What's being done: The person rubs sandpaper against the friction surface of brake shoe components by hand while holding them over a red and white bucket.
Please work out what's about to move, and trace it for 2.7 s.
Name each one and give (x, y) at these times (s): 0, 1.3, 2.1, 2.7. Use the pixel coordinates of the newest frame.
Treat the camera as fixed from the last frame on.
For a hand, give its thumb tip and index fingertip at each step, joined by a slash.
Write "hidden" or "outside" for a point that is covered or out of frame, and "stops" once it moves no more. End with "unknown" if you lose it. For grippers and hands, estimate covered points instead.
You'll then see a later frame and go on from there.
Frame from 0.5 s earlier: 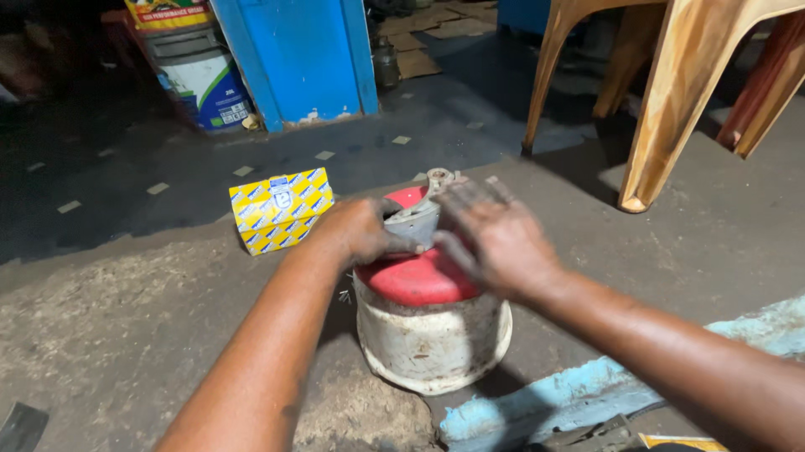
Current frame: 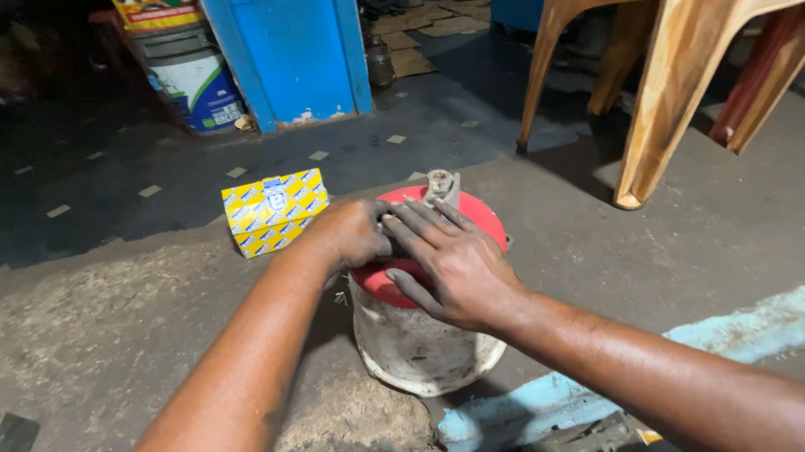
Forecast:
curved metal brake shoe: (424, 211) (411, 221) (417, 229) (428, 231)
left hand: (401, 253)/(395, 216) (407, 258)/(394, 213) (406, 263)/(393, 200) (409, 217)/(401, 216)
right hand: (406, 273)/(405, 212) (426, 267)/(423, 204) (445, 217)/(444, 201) (458, 183)/(445, 164)

